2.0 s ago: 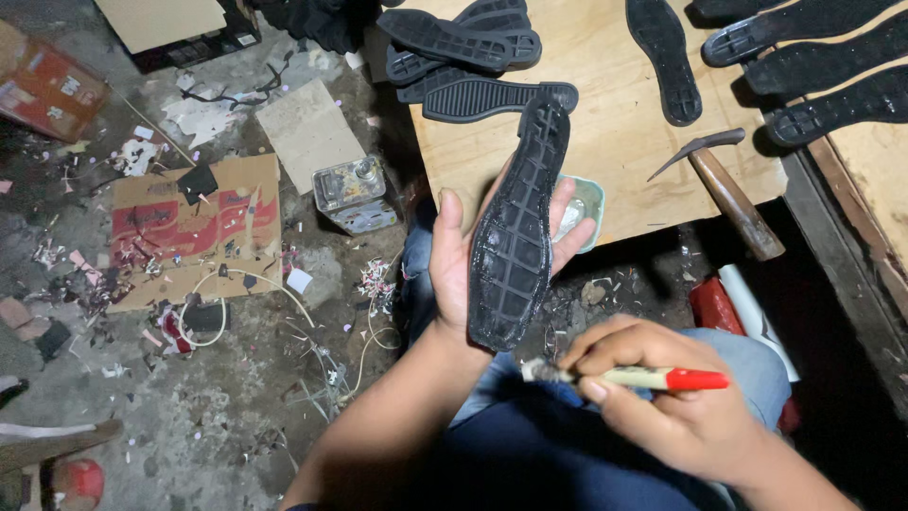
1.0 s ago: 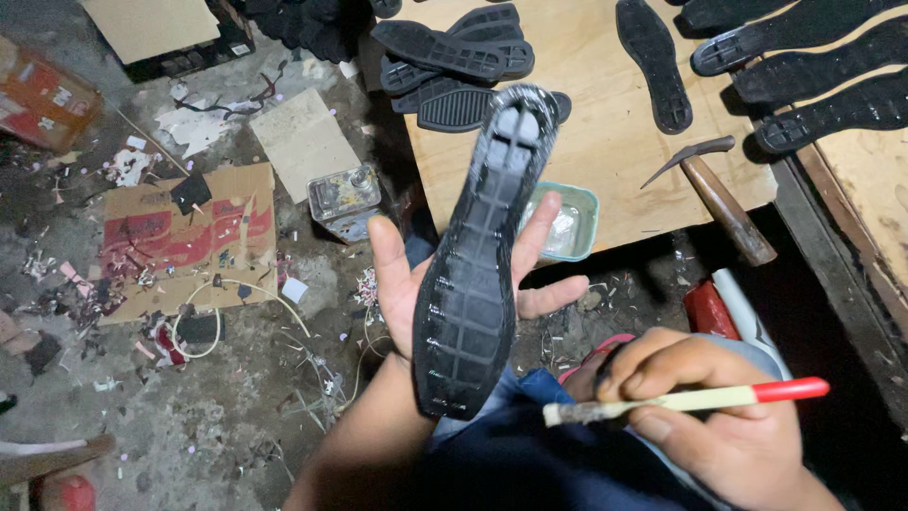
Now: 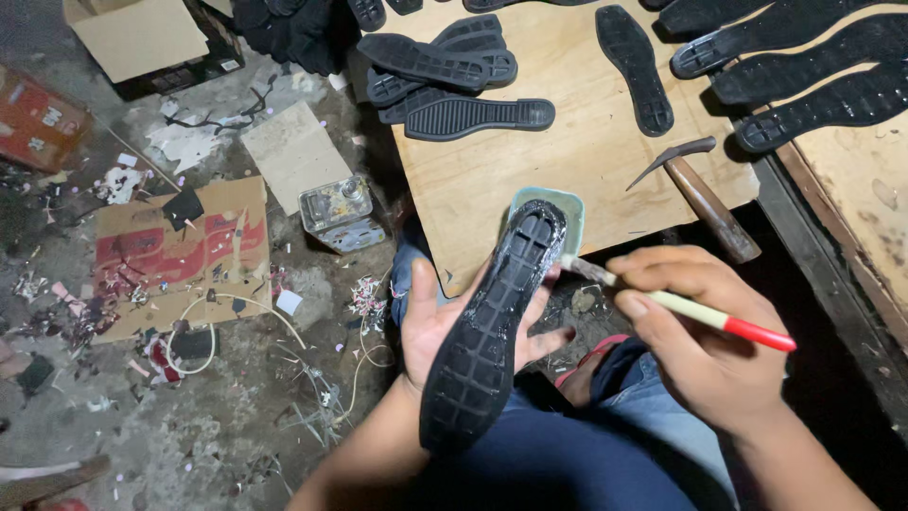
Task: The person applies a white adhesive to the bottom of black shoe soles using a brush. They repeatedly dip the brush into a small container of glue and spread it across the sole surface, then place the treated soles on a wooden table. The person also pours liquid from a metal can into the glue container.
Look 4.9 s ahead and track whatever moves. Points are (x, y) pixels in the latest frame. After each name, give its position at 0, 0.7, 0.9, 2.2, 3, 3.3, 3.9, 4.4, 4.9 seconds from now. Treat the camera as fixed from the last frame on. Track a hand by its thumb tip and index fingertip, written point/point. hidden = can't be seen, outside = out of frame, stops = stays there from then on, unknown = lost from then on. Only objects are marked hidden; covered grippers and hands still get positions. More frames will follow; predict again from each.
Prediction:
black shoe sole: (491, 324) (493, 347) (489, 353) (493, 323) (517, 303) (504, 272) (487, 258) (494, 260) (483, 294)
small brush with red-tipped handle: (674, 302) (701, 273) (673, 284) (603, 311) (623, 263) (567, 356) (567, 371) (611, 342) (685, 361)
left hand: (415, 261)/(531, 242) (439, 272)/(543, 249) (443, 274)/(548, 253) (446, 252)/(528, 240) (450, 245)/(547, 241) (427, 218)/(530, 204) (408, 208)/(497, 178) (415, 211)/(492, 181) (414, 260)/(510, 232)
right hand: (633, 304)/(635, 282) (653, 272)/(658, 256) (634, 291)/(639, 271) (569, 318)/(572, 299) (582, 279)/(585, 261) (534, 365)/(537, 343) (530, 379)/(531, 355) (584, 344)/(589, 322) (668, 360)/(660, 344)

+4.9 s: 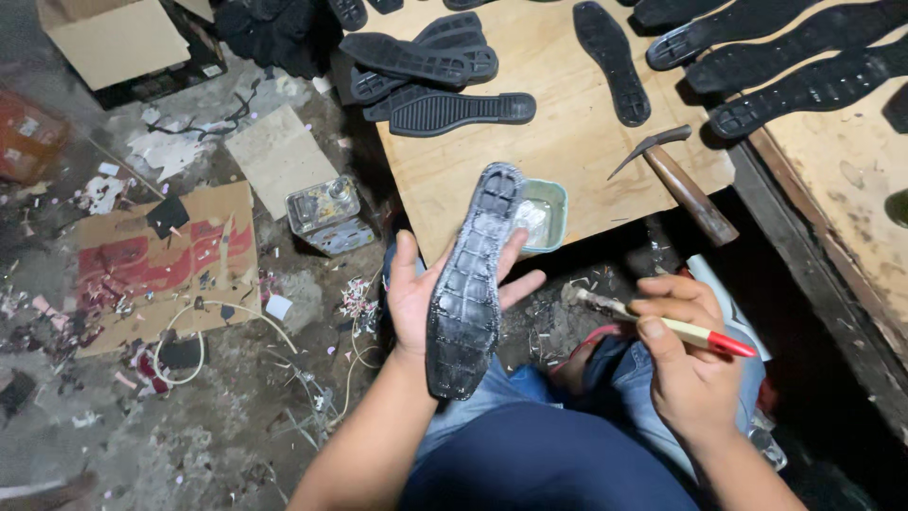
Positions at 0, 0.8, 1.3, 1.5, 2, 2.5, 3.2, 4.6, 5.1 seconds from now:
black shoe sole: (471, 281) (506, 158) (574, 59) (582, 65) (570, 74) stops
small brush with red-tipped handle: (663, 324) (712, 274) (671, 235) (670, 233) (665, 241) (629, 188) (544, 208) (598, 201) (591, 214)
small light-blue plastic glue container: (535, 216) (535, 216) (535, 216) (535, 216) (535, 216) (531, 210) (527, 226) (550, 232) (556, 230)
left hand: (399, 236)/(492, 208) (508, 86)/(555, 79) outside outside (566, 43)/(553, 24) (537, 225)/(513, 140) (541, 225)/(506, 173) (556, 226)/(544, 178) (563, 225)/(561, 176)
right hand: (647, 324)/(639, 309) (727, 262)/(702, 261) (674, 215)/(654, 222) (670, 216)/(656, 226) (673, 231)/(652, 240) (644, 200)/(637, 181) (549, 216)/(547, 206) (599, 207)/(601, 198) (597, 210)/(594, 211)

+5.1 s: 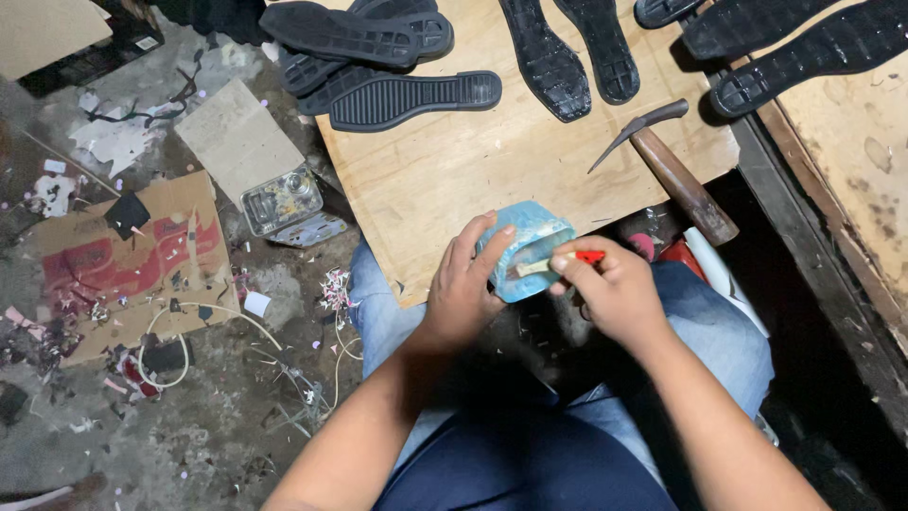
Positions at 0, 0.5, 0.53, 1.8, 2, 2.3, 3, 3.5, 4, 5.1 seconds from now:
black shoe sole: (414, 98) (414, 98) (414, 98) (414, 98) (414, 98) (408, 100) (361, 378) (443, 484) (453, 485) (439, 461)
small brush with red-tipped handle: (553, 263) (553, 251) (552, 251) (580, 244) (581, 245) (570, 275) (608, 359) outside outside outside
small light-blue plastic glue container: (525, 251) (524, 247) (524, 247) (498, 228) stops
left hand: (520, 278)/(510, 228) (528, 278)/(513, 226) (527, 277)/(514, 226) (405, 192)/(405, 155) (431, 120)/(433, 66) (435, 106)/(437, 60) (304, 411)/(378, 346) outside/(481, 450) outside/(491, 454) outside/(476, 419)
right hand: (561, 259)/(557, 257) (548, 252)/(558, 247) (547, 253)/(557, 248) (621, 242)/(601, 241) (602, 253)/(598, 241) (607, 259)/(577, 262) (623, 349)/(593, 345) outside outside outside

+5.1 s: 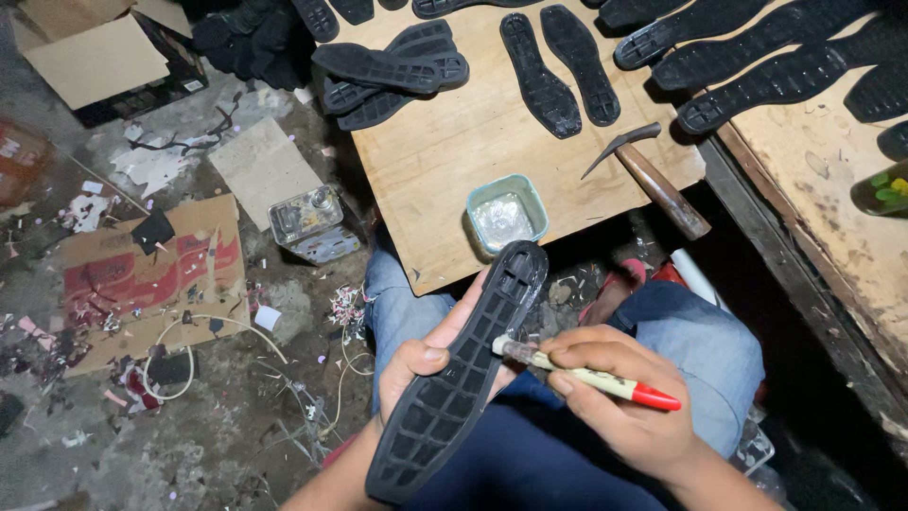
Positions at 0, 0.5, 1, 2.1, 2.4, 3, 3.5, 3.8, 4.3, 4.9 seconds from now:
black shoe sole: (460, 372) (466, 366) (492, 369) (536, 340) (550, 356) (498, 356) (456, 333) (414, 316) (399, 322) (393, 302)
small brush with red-tipped handle: (586, 375) (596, 379) (587, 350) (734, 326) (773, 316) (678, 312) (549, 375) (552, 219) (494, 206) (515, 195)
small light-blue plastic glue container: (506, 214) (506, 214) (506, 214) (506, 214) (506, 214) (506, 214) (506, 214) (506, 214) (489, 211) (504, 186)
left hand: (435, 360)/(501, 273) (449, 355)/(512, 268) (487, 373)/(515, 264) (549, 307)/(566, 282) (537, 342)/(588, 292) (487, 346)/(545, 274) (438, 310)/(487, 246) (381, 284)/(419, 231) (366, 294)/(415, 249) (354, 299)/(405, 238)
right hand: (566, 379)/(565, 354) (569, 390)/(570, 365) (566, 354)/(571, 329) (723, 326)/(733, 306) (744, 315)/(753, 297) (651, 320)/(658, 301) (529, 382)/(530, 360) (544, 230)/(546, 209) (487, 220)/(489, 202) (509, 205)/(508, 185)

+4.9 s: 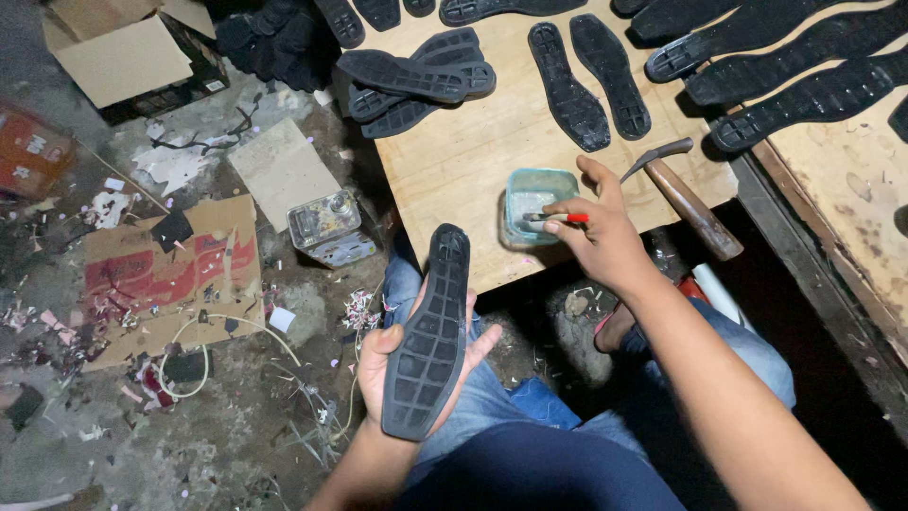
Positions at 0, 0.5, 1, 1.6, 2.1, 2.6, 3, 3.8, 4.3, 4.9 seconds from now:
black shoe sole: (431, 334) (453, 332) (478, 334) (483, 287) (492, 270) (531, 291) (525, 277) (486, 259) (453, 284) (420, 309)
small brush with red-tipped handle: (553, 219) (612, 318) (592, 369) (603, 425) (603, 425) (580, 424) (568, 427) (578, 437) (608, 228) (543, 212)
left hand: (394, 331)/(444, 266) (401, 355)/(474, 262) (430, 360)/(496, 261) (433, 322)/(485, 222) (448, 306)/(487, 202) (476, 295)/(541, 226) (477, 282)/(532, 222) (415, 244)/(489, 193) (380, 274)/(446, 223) (357, 298)/(414, 250)
right hand: (546, 229)/(546, 208) (595, 334)/(599, 316) (569, 385)/(569, 369) (574, 418)/(571, 398) (573, 426)/(576, 400) (568, 442)/(553, 416) (555, 439)/(542, 411) (556, 425)/(547, 416) (594, 246)/(589, 224) (530, 221)/(543, 207)

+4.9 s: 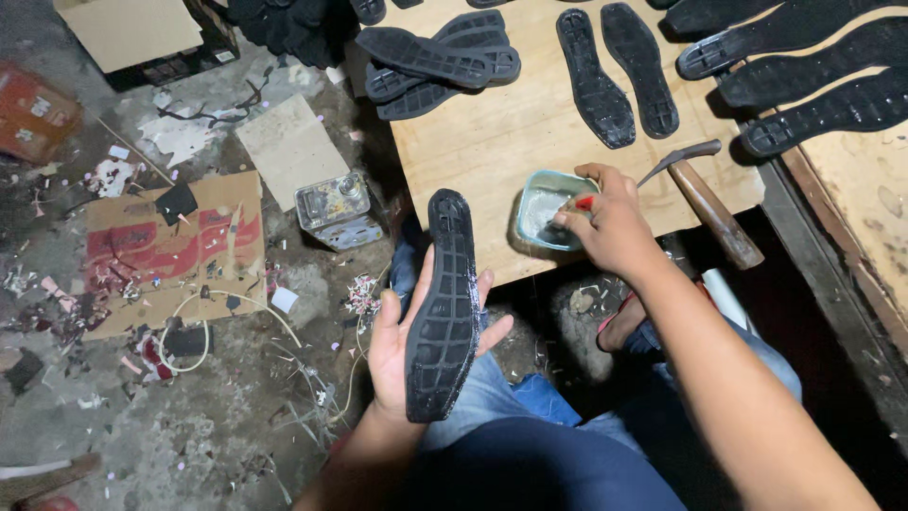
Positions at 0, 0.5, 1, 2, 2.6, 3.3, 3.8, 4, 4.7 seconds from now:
black shoe sole: (445, 307) (443, 319) (518, 309) (508, 315) (450, 320) (503, 326) (511, 335) (511, 336) (482, 274)
small brush with red-tipped handle: (572, 210) (608, 195) (625, 297) (611, 282) (554, 182) (613, 271) (598, 321) (620, 273) (507, 433)
small light-blue plastic glue container: (553, 210) (556, 195) (563, 201) (563, 201) (544, 189) (558, 200) stops
left hand: (381, 292)/(441, 244) (399, 299)/(445, 244) (444, 313)/(506, 238) (422, 298)/(502, 242) (368, 309)/(439, 254) (429, 329)/(494, 254) (433, 328)/(512, 266) (424, 314)/(518, 262) (385, 240)/(473, 197)
right hand: (557, 219)/(571, 205) (604, 210)/(603, 186) (606, 301)/(612, 285) (594, 291)/(598, 269) (545, 198)/(549, 184) (614, 278)/(617, 260) (584, 326)/(590, 307) (602, 286)/(615, 267) (540, 463)/(520, 453)

